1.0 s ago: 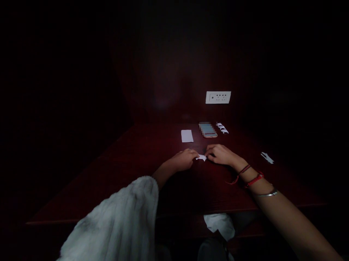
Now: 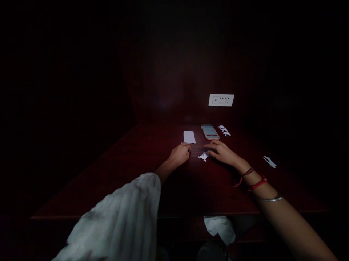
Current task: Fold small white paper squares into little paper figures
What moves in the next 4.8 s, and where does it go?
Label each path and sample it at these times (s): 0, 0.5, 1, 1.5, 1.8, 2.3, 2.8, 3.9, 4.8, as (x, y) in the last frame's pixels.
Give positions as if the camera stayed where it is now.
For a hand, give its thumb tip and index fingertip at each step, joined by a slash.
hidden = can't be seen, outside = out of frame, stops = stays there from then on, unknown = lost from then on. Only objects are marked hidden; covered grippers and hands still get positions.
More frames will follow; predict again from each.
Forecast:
small folded white paper figure: (203, 157) (203, 158) (204, 154) (207, 156) (208, 153) (214, 149) (228, 138) (227, 138) (230, 138)
left hand: (187, 152)/(191, 151) (187, 152)/(191, 151) (187, 152)/(191, 151) (187, 152)/(191, 151) (187, 152)/(191, 151) (194, 152)/(199, 151) (213, 148)/(217, 148) (214, 149)/(217, 148) (194, 145)/(200, 144)
right hand: (208, 153)/(203, 147) (206, 158)/(203, 158) (206, 158)/(205, 150) (210, 160)/(205, 147) (210, 157)/(205, 145) (218, 151)/(213, 142) (232, 140)/(227, 132) (231, 139)/(226, 133) (215, 145)/(211, 141)

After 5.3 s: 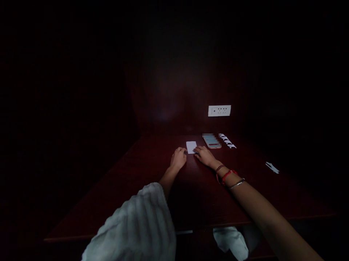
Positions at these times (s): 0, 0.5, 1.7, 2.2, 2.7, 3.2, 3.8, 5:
stack of white paper squares: (191, 147) (192, 149) (186, 151) (184, 150) (182, 149) (183, 149) (186, 150) (179, 150)
single white paper sheet: hidden hidden (188, 151) (189, 152) (188, 153) (186, 151) (189, 152) (206, 161)
left hand: (184, 155)/(188, 152) (187, 155)/(188, 152) (189, 157)/(188, 153) (189, 158)/(189, 150) (189, 158)/(188, 147) (188, 158)/(182, 145) (190, 157)/(188, 142) (200, 163)/(204, 160)

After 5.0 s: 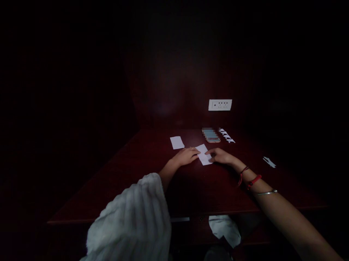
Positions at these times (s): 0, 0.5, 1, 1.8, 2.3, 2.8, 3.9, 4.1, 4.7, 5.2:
single white paper sheet: (204, 154) (202, 154) (203, 158) (210, 163) (210, 163) (210, 164) (210, 166) stops
left hand: (198, 156)/(202, 153) (199, 158)/(202, 153) (195, 163)/(199, 159) (200, 167)/(204, 163) (200, 169)/(204, 164) (200, 168)/(204, 163) (199, 168)/(201, 161) (200, 168)/(200, 156) unknown
right hand: (211, 161)/(205, 155) (209, 160)/(201, 160) (210, 159)/(205, 155) (210, 157)/(208, 149) (211, 156)/(209, 147) (212, 152)/(211, 146) (209, 162)/(202, 160) stops

